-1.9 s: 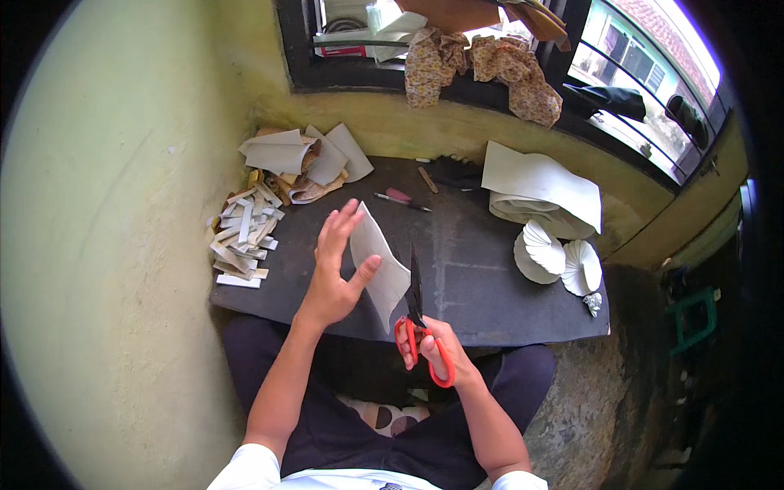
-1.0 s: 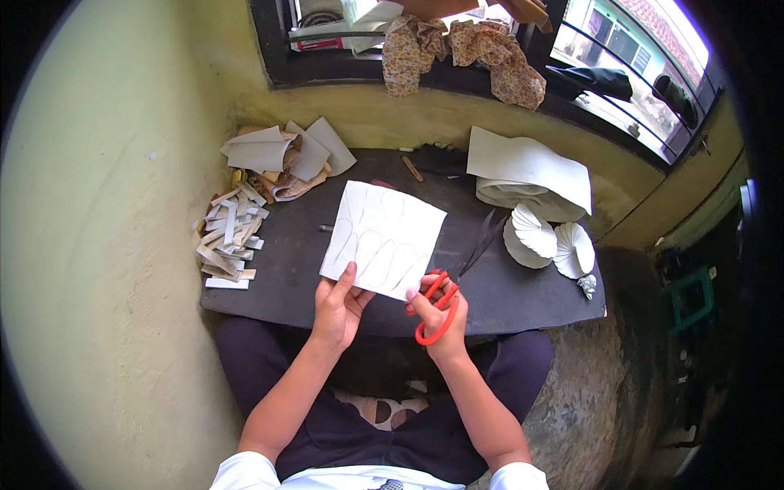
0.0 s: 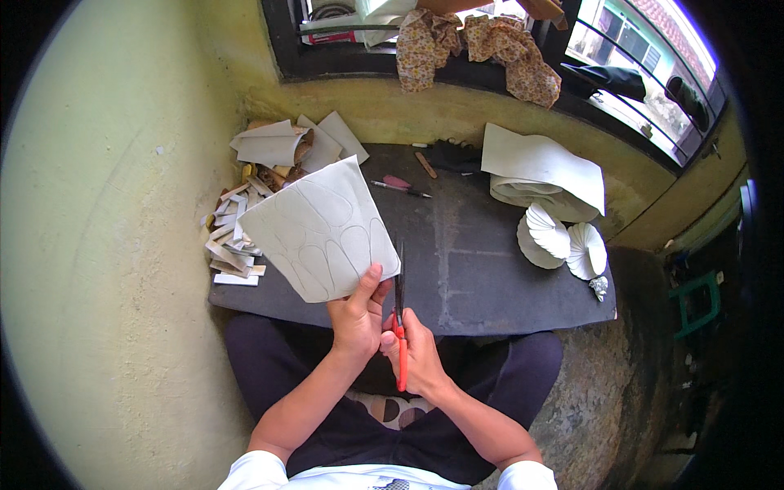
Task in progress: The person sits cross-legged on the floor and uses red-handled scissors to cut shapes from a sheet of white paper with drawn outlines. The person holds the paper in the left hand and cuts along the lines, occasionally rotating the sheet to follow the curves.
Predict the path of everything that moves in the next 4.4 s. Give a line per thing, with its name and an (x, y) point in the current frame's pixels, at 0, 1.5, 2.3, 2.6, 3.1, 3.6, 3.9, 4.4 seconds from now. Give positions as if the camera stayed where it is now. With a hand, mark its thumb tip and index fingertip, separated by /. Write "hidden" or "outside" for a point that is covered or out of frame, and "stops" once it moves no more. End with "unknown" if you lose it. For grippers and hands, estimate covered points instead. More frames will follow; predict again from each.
red-handled scissors: (399, 318) (422, 308) (421, 310) stops
white paper sheet with drawn outlines: (321, 230) (369, 244) (370, 243) (364, 237) (373, 241) (365, 244) stops
left hand: (376, 268)/(360, 252) (412, 269)/(404, 266) (411, 271)/(402, 262) (410, 271)/(398, 255) (409, 270)/(401, 256) (410, 273)/(400, 256) (405, 275)/(396, 256) (402, 273)/(390, 249)
right hand: (379, 334)/(393, 331) (405, 328)/(420, 323) (399, 329)/(413, 328) (399, 327)/(407, 331) (404, 330)/(414, 336) (404, 332)/(414, 337) stops

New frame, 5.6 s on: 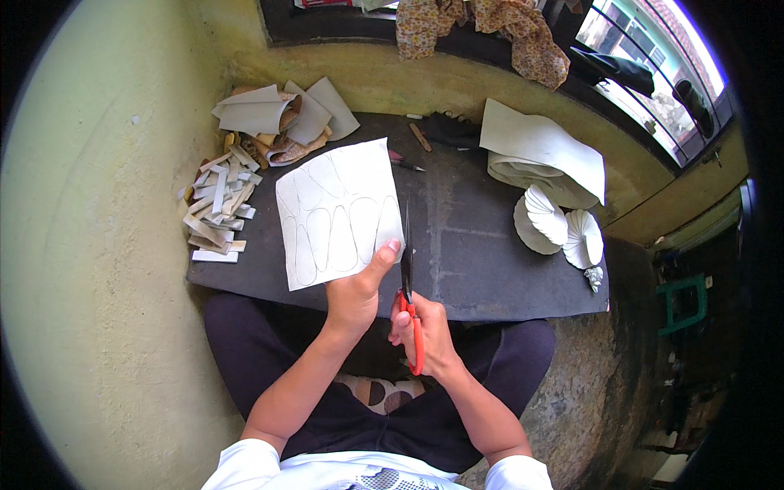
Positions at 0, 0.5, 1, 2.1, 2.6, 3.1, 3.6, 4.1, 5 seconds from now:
white paper sheet with drawn outlines: (339, 213) (345, 214) (344, 214) (347, 215) (355, 213) (353, 222) (347, 228) stops
left hand: (391, 241)/(382, 223) (393, 243)/(384, 225) (393, 242)/(384, 225) (385, 242)/(367, 215) (398, 253)/(387, 234) (391, 246)/(378, 226) (389, 251)/(378, 240) (389, 253)/(381, 243) (389, 253)/(384, 244)

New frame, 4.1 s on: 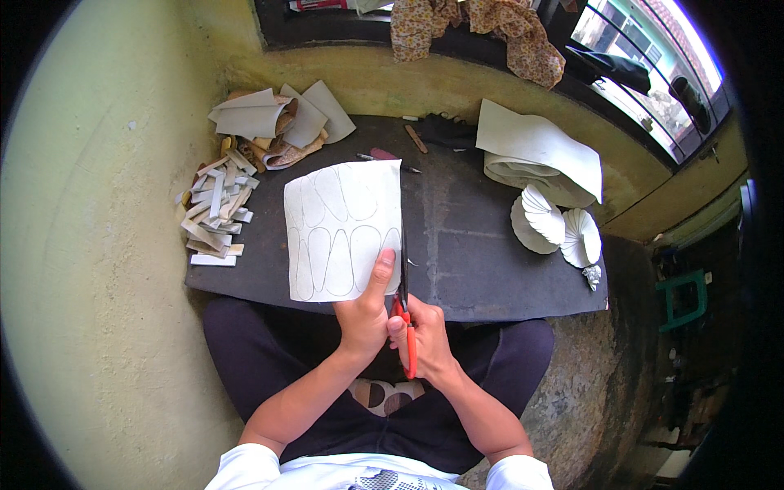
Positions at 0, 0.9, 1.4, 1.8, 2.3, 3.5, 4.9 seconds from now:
white paper sheet with drawn outlines: (344, 230) (344, 231) (342, 228) (340, 221) (347, 224) (353, 220) (369, 206)
left hand: (385, 255)/(378, 245) (385, 256)/(381, 246) (383, 253)/(375, 239) (375, 248)/(364, 227) (383, 256)/(375, 234) (388, 258)/(372, 226) (384, 252)/(378, 233)

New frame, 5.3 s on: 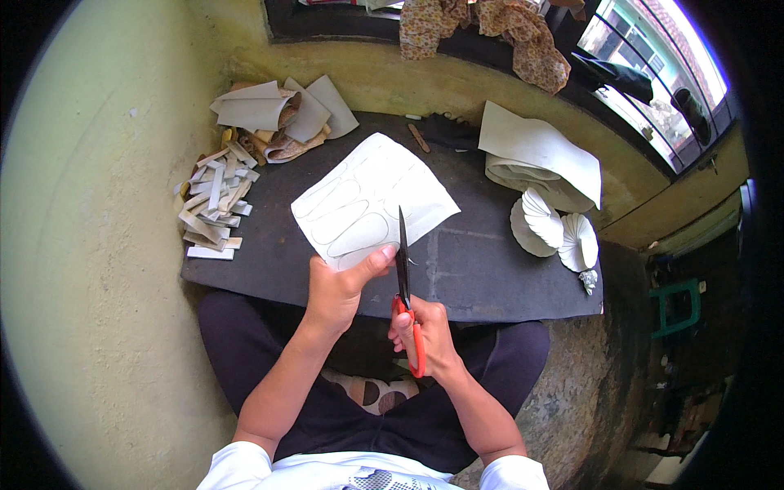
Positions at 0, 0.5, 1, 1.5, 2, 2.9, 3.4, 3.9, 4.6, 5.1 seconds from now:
red-handled scissors: (405, 300) (402, 301) (396, 304) (396, 303) (400, 301) (400, 301) (403, 301) (400, 303) (392, 311) (392, 310)
white paper sheet with drawn outlines: (372, 203) (368, 199) (371, 193) (390, 206) (390, 205) (390, 205) (388, 205) (389, 212) (368, 234) (378, 237)
left hand: (388, 251)/(384, 234) (382, 251)/(376, 231) (369, 249)/(363, 230) (378, 244)/(374, 233) (382, 245)/(379, 234) (384, 247)/(380, 236) (385, 249)/(382, 237) (377, 248)/(373, 237) (364, 255)/(360, 244) (368, 263)/(366, 251)
right hand: (396, 315)/(398, 326) (393, 315)/(399, 330) (391, 315)/(398, 339) (388, 311)/(387, 331) (404, 312)/(389, 330) (399, 313)/(391, 329) (399, 313)/(394, 328) (399, 317)/(397, 335) stops

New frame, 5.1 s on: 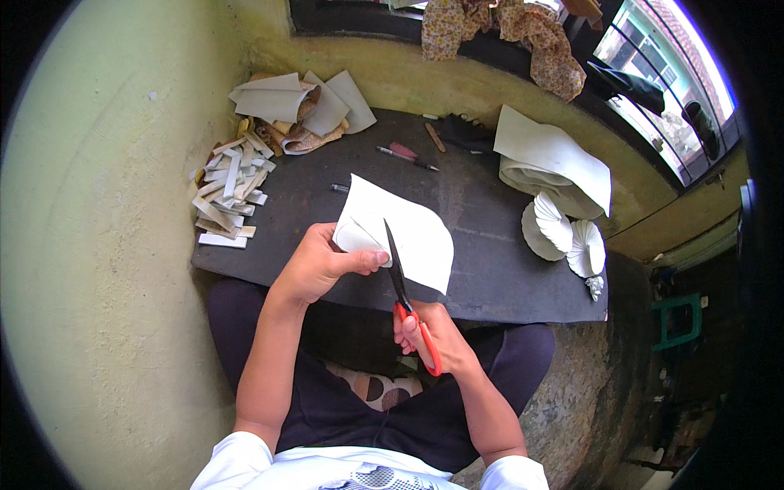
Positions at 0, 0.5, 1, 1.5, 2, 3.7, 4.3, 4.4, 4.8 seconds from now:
red-handled scissors: (404, 305) (405, 305) (405, 306) (409, 305) (415, 296) stops
white paper sheet with drawn outlines: (394, 232) (400, 229) (400, 232) (401, 237) (423, 224) (428, 235) stops
left hand: (384, 257)/(381, 245) (384, 260)/(381, 247) (383, 260)/(379, 240) (386, 254)/(378, 229) (400, 247)/(398, 234) (396, 249)/(397, 237) (396, 238)/(396, 230) (396, 237)/(393, 229) (399, 249)/(397, 232)
right hand: (407, 316)/(405, 336) (411, 320)/(405, 337) (409, 320)/(414, 339) (411, 315)/(415, 338) (407, 303)/(411, 327) (415, 314)/(415, 307) (407, 310)/(408, 302) (408, 310)/(407, 309) (409, 312)/(406, 309)

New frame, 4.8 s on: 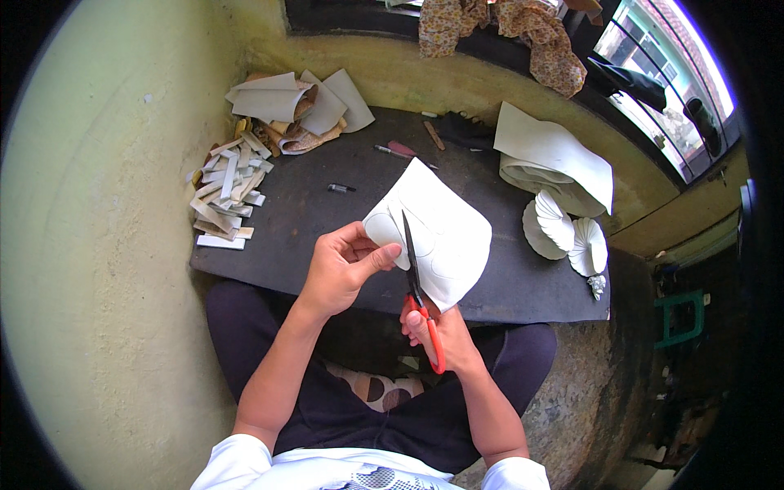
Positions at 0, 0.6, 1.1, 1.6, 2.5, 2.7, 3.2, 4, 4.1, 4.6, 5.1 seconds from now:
white paper sheet with drawn outlines: (430, 233) (432, 239) (435, 237) (430, 237) (433, 232) (408, 209) (397, 214) (438, 237) stops
left hand: (398, 250)/(396, 232) (398, 250)/(397, 233) (395, 251)/(396, 236) (394, 252)/(394, 235) (384, 228)/(392, 232) (373, 219)/(374, 226) (367, 216)/(369, 222) (399, 245)/(402, 246) stops
right hand: (408, 313)/(407, 310) (408, 315)/(411, 310) (408, 319)/(411, 311) (402, 315)/(406, 298) (399, 311)/(414, 314) (396, 310)/(406, 325) (389, 313)/(403, 328) (412, 310)/(401, 324) (413, 312)/(401, 325) (413, 321)/(405, 328) (412, 320)/(406, 331)

